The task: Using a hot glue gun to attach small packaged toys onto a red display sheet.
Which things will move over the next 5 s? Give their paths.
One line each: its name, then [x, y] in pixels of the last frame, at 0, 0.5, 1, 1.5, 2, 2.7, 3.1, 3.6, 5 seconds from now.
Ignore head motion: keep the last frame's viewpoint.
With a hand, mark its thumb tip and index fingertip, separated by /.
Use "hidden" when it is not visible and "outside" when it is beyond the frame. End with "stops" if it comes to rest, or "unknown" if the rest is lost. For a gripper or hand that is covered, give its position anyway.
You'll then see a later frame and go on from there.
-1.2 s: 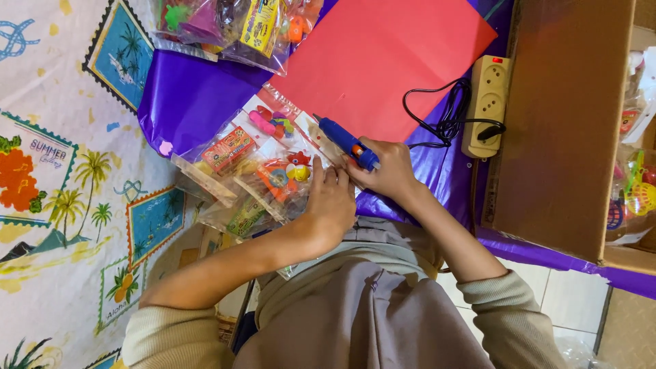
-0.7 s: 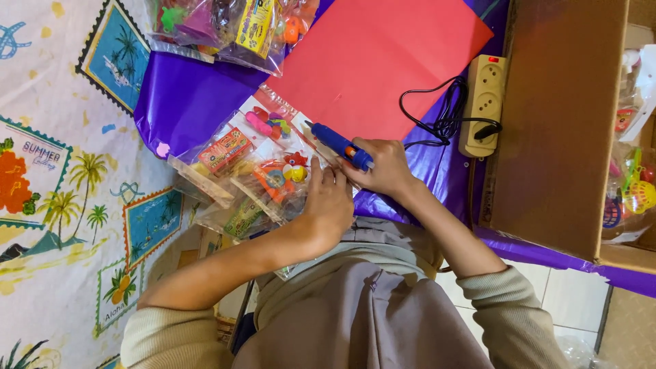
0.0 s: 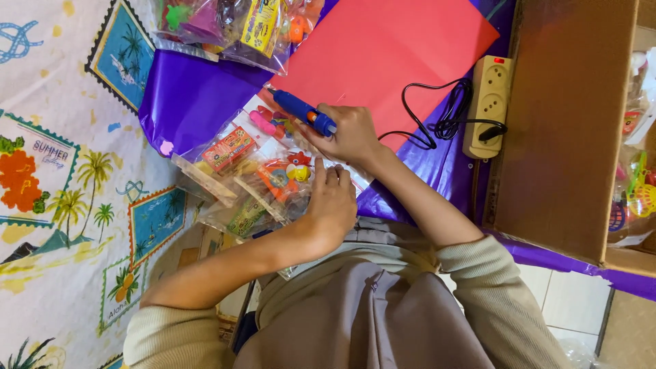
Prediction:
blue hot glue gun: [303, 112] [315, 114] [394, 141] [420, 199] [421, 199] [428, 203] [423, 207] [422, 207] [414, 212]
left hand: [353, 210]/[345, 183] [352, 212]/[346, 181] [354, 215]/[346, 184] [362, 212]/[346, 190] [354, 194]/[348, 183] [357, 170]/[361, 173] [362, 172]/[365, 174] [359, 173]/[364, 175] [361, 180]/[361, 175]
right hand: [303, 126]/[323, 125] [315, 131]/[331, 130] [383, 153]/[385, 155] [410, 208]/[412, 206] [412, 206]/[415, 208] [417, 212]/[419, 211] [417, 219]/[421, 215] [416, 219]/[421, 213] [409, 225]/[416, 216]

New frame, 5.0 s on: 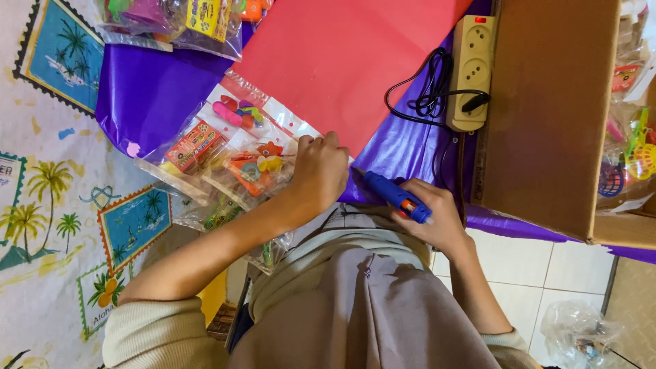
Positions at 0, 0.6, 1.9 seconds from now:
blue hot glue gun: [395, 196] [386, 196] [414, 169]
left hand: [340, 167]/[340, 161] [341, 163]/[339, 160] [334, 184]/[339, 173]
right hand: [391, 210]/[397, 200] [385, 211]/[393, 197] [395, 178]/[403, 183]

